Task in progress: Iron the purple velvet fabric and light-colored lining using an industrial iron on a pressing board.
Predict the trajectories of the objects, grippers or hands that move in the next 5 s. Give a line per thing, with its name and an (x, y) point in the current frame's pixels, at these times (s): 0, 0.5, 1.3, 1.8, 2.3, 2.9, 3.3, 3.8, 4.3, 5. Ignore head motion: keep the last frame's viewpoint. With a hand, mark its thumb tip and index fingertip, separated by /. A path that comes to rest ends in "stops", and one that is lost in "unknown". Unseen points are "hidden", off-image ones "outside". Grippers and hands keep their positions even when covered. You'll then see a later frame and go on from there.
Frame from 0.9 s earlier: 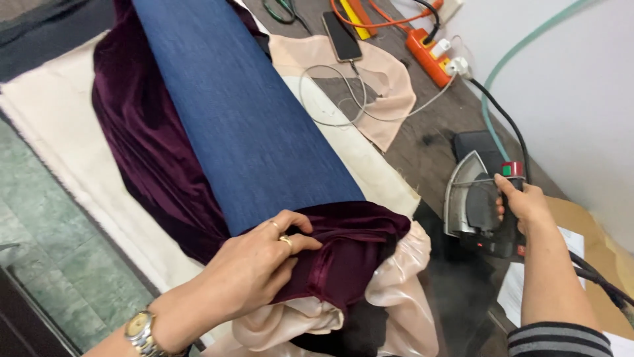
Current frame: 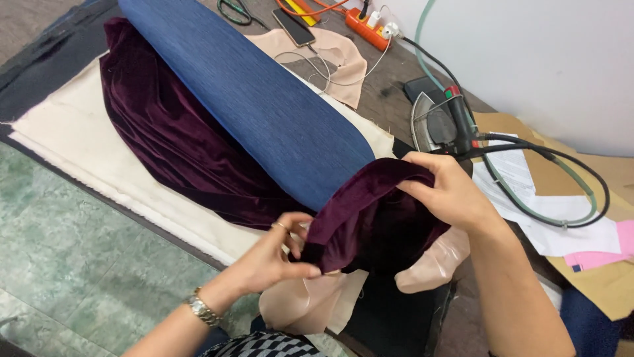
purple velvet garment with peach lining: (317, 228) (243, 177) (223, 199) (55, 54) (70, 38) (89, 17) stops
curved peach satin piece: (332, 55) (332, 55) (332, 55) (332, 55) (332, 55) (322, 45) (328, 46) (258, 3) outside (311, 77)
black smartphone: (294, 27) (294, 27) (294, 27) (294, 27) (294, 27) (294, 27) (291, 22) (293, 18) (294, 9) (294, 9)
left hand: (317, 275)/(309, 221) (168, 116)/(157, 117) (10, 102)/(10, 98) outside unknown
right hand: (396, 187)/(391, 182) (319, 309)/(315, 247) (229, 178)/(229, 189) (338, 131)/(334, 135) (366, 86)/(365, 94) (344, 67)/(346, 68) (294, 40)/(309, 26) (293, 34)/(309, 20) (293, 13)/(298, 16) (296, 145)/(337, 99)

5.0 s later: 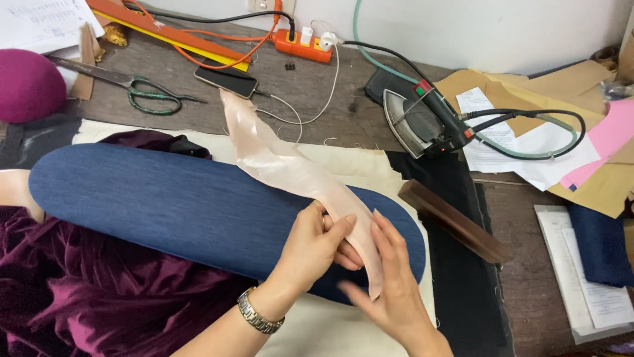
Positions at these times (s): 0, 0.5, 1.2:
curved peach satin piece: (302, 177) (356, 200) (260, 178)
left hand: (353, 217)/(345, 222) (297, 195)/(299, 145) (152, 98)/(157, 112)
right hand: (345, 284)/(370, 225) (454, 283)/(440, 255) (411, 242)/(404, 224)

